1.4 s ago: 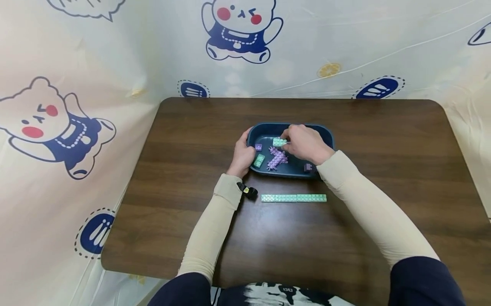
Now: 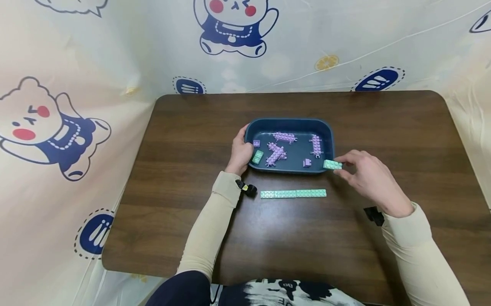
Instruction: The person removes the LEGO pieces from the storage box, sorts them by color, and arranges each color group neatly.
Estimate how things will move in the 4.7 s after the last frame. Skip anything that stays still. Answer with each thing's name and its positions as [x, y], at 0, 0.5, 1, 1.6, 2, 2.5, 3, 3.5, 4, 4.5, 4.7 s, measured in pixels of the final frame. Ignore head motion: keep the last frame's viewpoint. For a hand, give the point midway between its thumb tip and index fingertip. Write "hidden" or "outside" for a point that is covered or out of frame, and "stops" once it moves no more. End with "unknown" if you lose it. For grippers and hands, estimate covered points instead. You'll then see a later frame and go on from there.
small mint green brick: [332, 165] [337, 176] [339, 185] [339, 190] [338, 195] [338, 198] stops
right hand: [330, 169] [333, 180] [336, 188] [335, 194] [333, 199] [334, 203] [332, 203] [330, 202] [330, 201] [331, 199] [339, 184]

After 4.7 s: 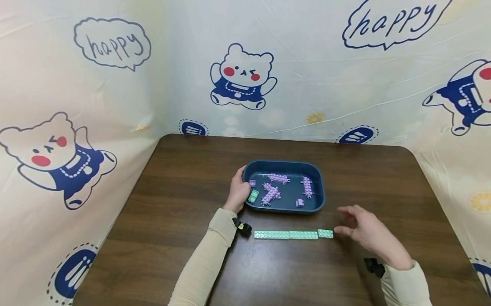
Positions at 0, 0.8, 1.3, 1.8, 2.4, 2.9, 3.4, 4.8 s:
small mint green brick: [253, 196] [253, 196] [253, 196] [254, 197] [255, 199] [260, 191] [277, 181] [320, 190]
right hand: [328, 220] [259, 184] [249, 191] [247, 197] [250, 200] [253, 192] [265, 183] [309, 193]

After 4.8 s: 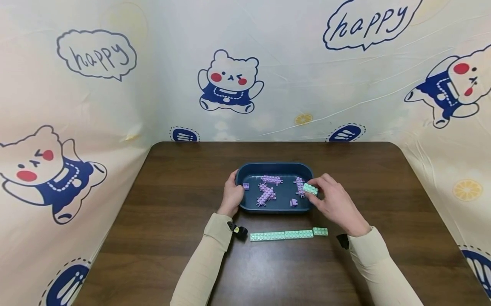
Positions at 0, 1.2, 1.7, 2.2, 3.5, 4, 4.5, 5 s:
small mint green brick: [311, 189] [335, 207] [338, 216] [337, 222] [335, 227] stops
right hand: [301, 192] [325, 210] [329, 218] [329, 223] [325, 230] stops

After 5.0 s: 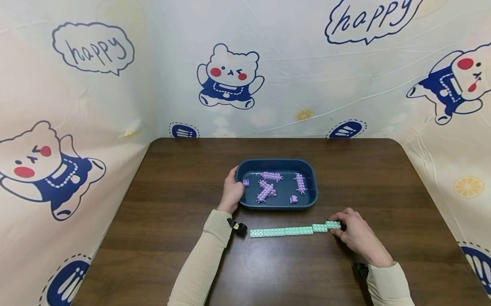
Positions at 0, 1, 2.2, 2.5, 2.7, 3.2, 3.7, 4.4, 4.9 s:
right hand: [324, 227] [327, 222] [295, 188] [294, 184] [293, 184] [293, 185] [290, 183] [290, 180] [293, 183]

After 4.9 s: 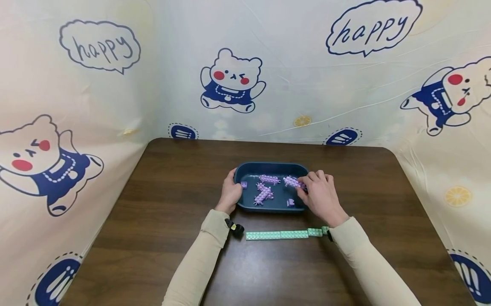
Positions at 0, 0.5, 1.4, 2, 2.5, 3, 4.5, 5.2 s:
long purple piece with pegs: [294, 183] [282, 196] [261, 231] [258, 242] [257, 248] stops
right hand: [291, 187] [280, 201] [257, 234] [254, 246] [253, 251] [252, 253] [251, 254] [261, 202]

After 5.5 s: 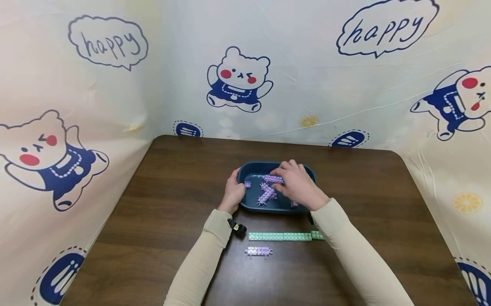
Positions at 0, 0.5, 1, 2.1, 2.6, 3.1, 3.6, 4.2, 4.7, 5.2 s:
long purple piece with pegs: [266, 196] [266, 196] [266, 195] [273, 189] [276, 190] [279, 193] [282, 199] [284, 211] [284, 220] [285, 229]
right hand: [264, 182] [260, 192] [258, 193] [267, 192] [271, 192] [274, 195] [276, 202] [278, 216] [278, 225] [279, 233]

